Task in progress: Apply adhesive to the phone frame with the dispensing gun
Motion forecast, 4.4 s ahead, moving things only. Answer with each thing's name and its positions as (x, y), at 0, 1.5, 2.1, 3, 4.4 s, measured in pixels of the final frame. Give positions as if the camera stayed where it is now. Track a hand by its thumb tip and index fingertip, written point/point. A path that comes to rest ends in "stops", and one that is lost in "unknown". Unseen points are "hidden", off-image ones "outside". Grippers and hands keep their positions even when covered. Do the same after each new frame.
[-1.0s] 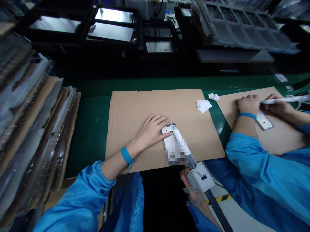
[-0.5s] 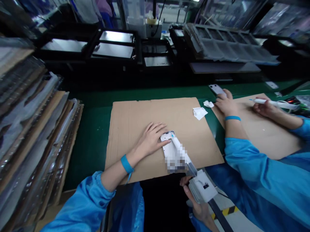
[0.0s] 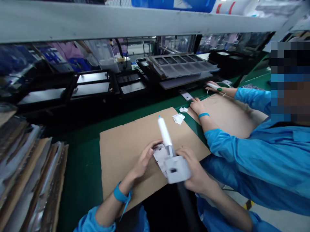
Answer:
folded white wiping cloth: (179, 119) (155, 137) (153, 140) (153, 140) (156, 137)
left hand: (153, 146)/(162, 142) (148, 145)/(152, 152) stops

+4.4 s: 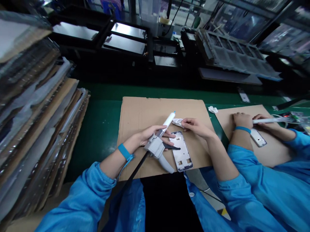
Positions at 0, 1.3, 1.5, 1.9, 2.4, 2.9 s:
right hand: (180, 124)/(181, 126) (178, 130)/(174, 131) (180, 132)/(173, 132) (176, 131)/(174, 133) (176, 131)/(176, 133) (178, 130)/(177, 133)

